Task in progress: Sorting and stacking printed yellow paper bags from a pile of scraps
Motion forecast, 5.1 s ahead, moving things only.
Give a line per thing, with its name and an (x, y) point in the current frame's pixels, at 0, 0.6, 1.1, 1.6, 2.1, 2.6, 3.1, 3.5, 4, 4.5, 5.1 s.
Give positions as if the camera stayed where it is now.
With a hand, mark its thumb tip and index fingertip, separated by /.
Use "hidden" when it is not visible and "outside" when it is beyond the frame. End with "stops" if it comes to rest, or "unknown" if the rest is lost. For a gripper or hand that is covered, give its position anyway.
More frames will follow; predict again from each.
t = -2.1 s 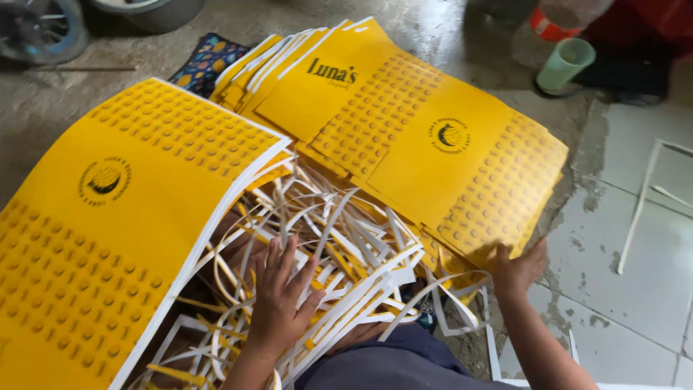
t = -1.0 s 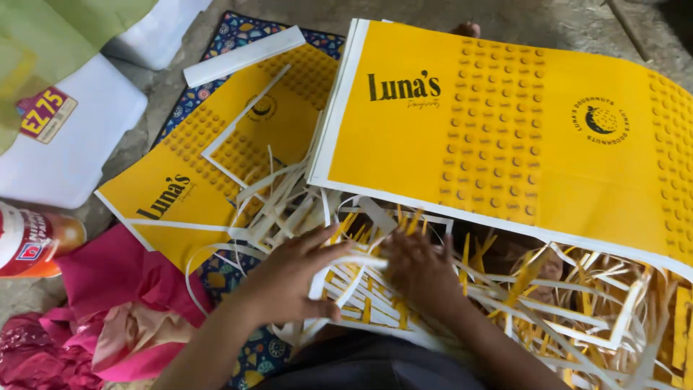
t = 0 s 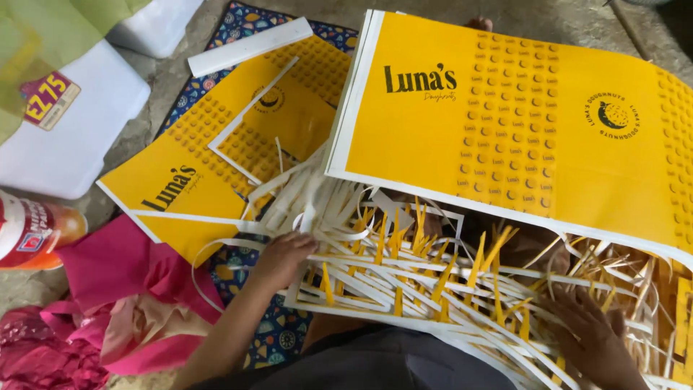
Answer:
yellow printed paper bag sheet: (547, 126) (547, 126) (535, 134) (540, 132) (535, 131) (545, 127) (561, 138) (531, 157) (549, 169) stops
pile of white and yellow paper scraps: (433, 276) (463, 287) stops
left hand: (292, 256)/(319, 247) (392, 193)/(407, 164) (383, 187)/(398, 179) (414, 171)/(408, 182) (401, 180)/(426, 174) (415, 159)/(419, 163) (428, 222)/(454, 203) (440, 218)/(451, 188) (365, 144)/(335, 115) (376, 142)/(364, 119) (357, 146)/(358, 154)
right hand: (557, 330)/(546, 298) (542, 239)/(541, 207) (551, 240)/(545, 209) (570, 234)/(556, 221) (564, 236)/(571, 214) (608, 221)/(599, 211) outside/(688, 199) (668, 217)/(656, 193) (491, 160)/(492, 133) (489, 162)/(491, 134) (474, 169)/(489, 131)

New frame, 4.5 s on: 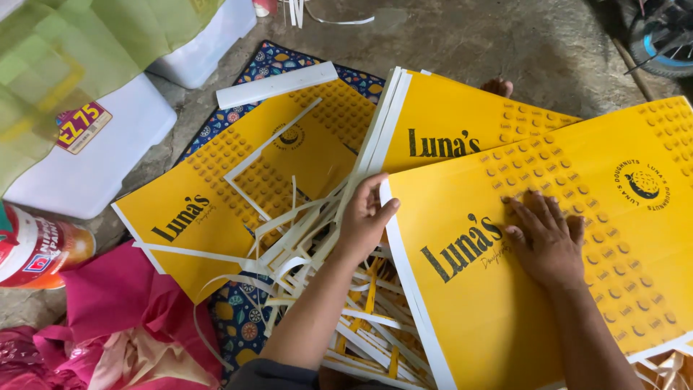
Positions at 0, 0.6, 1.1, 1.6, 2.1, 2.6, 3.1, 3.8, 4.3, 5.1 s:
yellow printed paper bag sheet: (568, 233) (570, 237) (582, 235) (586, 234) (594, 236) (589, 237) (590, 239) (589, 254) (581, 243) (565, 260)
long white paper trim strip: hidden (400, 269) (403, 259) (406, 266) (408, 259) (405, 278) (398, 288) (524, 350) (528, 345) (538, 364)
left hand: (396, 201)/(385, 175) (374, 197)/(375, 206) (374, 203)/(342, 181) (401, 247)/(403, 252) (392, 258)/(393, 264) (403, 296)/(396, 305) (421, 344)/(407, 316) (516, 255)/(513, 210) (544, 236)/(529, 192) (494, 236)/(498, 195)
right hand: (509, 228)/(513, 199) (494, 234)/(510, 195) (494, 215)/(516, 185) (497, 211)/(518, 183) (502, 207)/(527, 182) (501, 207)/(528, 182) (502, 203)/(527, 181) (555, 353)/(535, 361) (536, 339)/(520, 344) (580, 372)/(562, 380)

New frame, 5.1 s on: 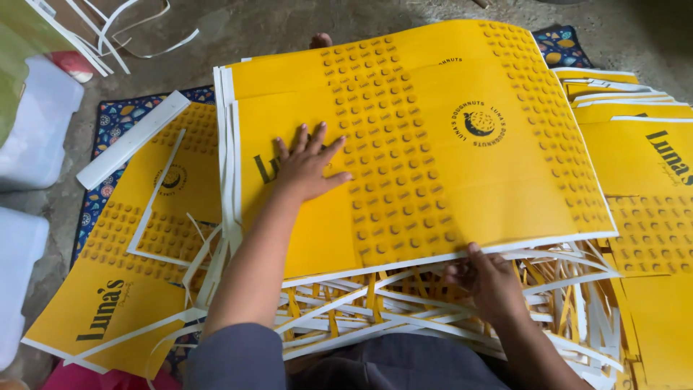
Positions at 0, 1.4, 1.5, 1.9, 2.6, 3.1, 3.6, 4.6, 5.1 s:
yellow printed paper bag sheet: (420, 163) (376, 174) (362, 176) (356, 174) (343, 158) (344, 161) (345, 151) stops
long white paper trim strip: (444, 258) (453, 283) (437, 286) (441, 289) (412, 303) (409, 306) (429, 327) (445, 312) (450, 300)
left hand: (351, 174)/(343, 137) (379, 157)/(369, 119) (360, 158)/(353, 121) (464, 153)/(440, 115) (447, 173)/(441, 127) (444, 171)/(440, 127) (444, 176)/(440, 130) (437, 174)/(436, 128) (435, 176)/(435, 128)
right hand: (474, 246)/(466, 260) (524, 282)/(514, 295) (512, 290)/(493, 306) (489, 297)/(485, 324) (518, 324)/(494, 323) (471, 317)/(450, 312) (475, 328)/(491, 351) (484, 273)/(488, 295) (499, 233)/(509, 254)

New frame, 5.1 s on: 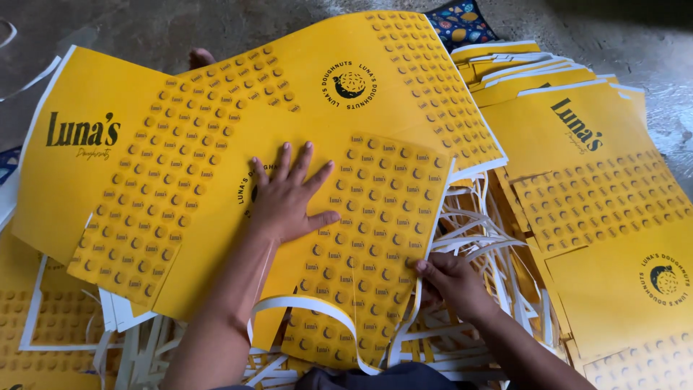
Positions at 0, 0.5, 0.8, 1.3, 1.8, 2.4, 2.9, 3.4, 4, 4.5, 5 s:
yellow printed paper bag sheet: (233, 198) (235, 198) (233, 195) (234, 199) (232, 221) (234, 243) (234, 243) (258, 265) (589, 269) (641, 264) (630, 247)
long white paper trim strip: (368, 366) (363, 364) (369, 363) (395, 347) (386, 359) outside hidden hidden hidden hidden hidden
pile of white and yellow paper scraps: (444, 314) (444, 314) (444, 314) (444, 314) (444, 314) (385, 331) (373, 299) stops
left hand: (339, 216)/(332, 161) (339, 219)/(334, 164) (340, 220)/(335, 164) (344, 219)/(334, 168) (336, 172)/(307, 136) outside/(350, 373) outside/(220, 374) (224, 382)/(231, 369) (515, 273)/(532, 264) (510, 291)/(530, 276) (489, 306)/(507, 291)
right hand: (418, 262)/(432, 283) (419, 273)/(417, 287) (437, 277)/(443, 294) (460, 228)/(461, 247) (476, 230)/(542, 188) (418, 361)/(420, 342) (486, 247)/(472, 237) (524, 267)/(523, 262) outside outside (556, 300)/(576, 275)

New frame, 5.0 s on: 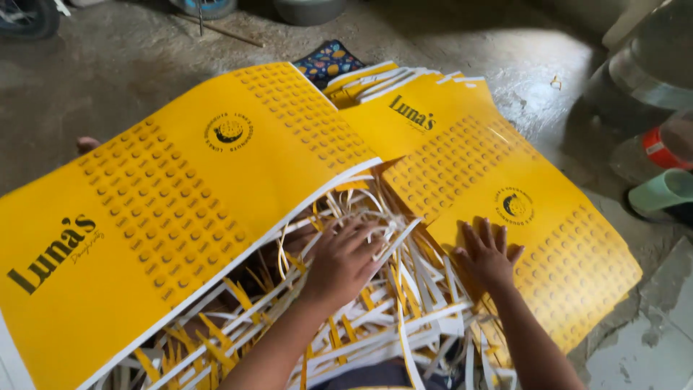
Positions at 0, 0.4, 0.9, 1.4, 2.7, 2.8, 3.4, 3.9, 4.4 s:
yellow printed paper bag sheet: (193, 186) (193, 186) (193, 186) (177, 198) (99, 180) (136, 154) (211, 202) (212, 210) (233, 197)
left hand: (379, 260)/(386, 243) (200, 288)/(187, 268) (125, 355)/(83, 332) outside/(97, 374) outside outside outside outside outside
right hand: (455, 247)/(464, 222) (453, 237)/(465, 217) (273, 237)/(253, 211) (251, 273)/(207, 254) (154, 195)/(159, 192) (167, 190)/(173, 193) (265, 239)/(253, 216) (174, 276)/(147, 244) (166, 272)/(145, 241)

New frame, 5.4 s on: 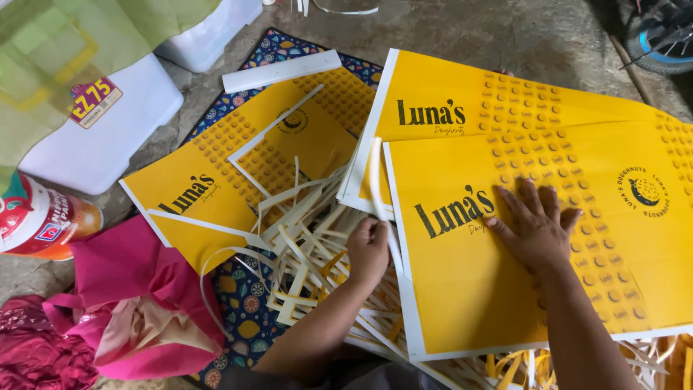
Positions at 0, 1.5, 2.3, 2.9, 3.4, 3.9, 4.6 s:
yellow printed paper bag sheet: (579, 233) (598, 233) (600, 230) (600, 228) (603, 227) (606, 231) (607, 232)
long white paper trim strip: (394, 247) (400, 260) (400, 262) (396, 252) (394, 245) (390, 245) (387, 245)
left hand: (384, 224)/(388, 232) (415, 299)/(402, 272) (405, 291)/(400, 277) (400, 283)/(398, 290) (397, 274)/(395, 284) (398, 278)/(389, 258) (399, 282)/(384, 257)
right hand: (488, 218)/(500, 187) (497, 193)/(516, 171) (498, 191)/(519, 170) (498, 190)/(519, 170) (500, 187)/(521, 169) (500, 189)/(522, 169) (519, 192)/(526, 176)

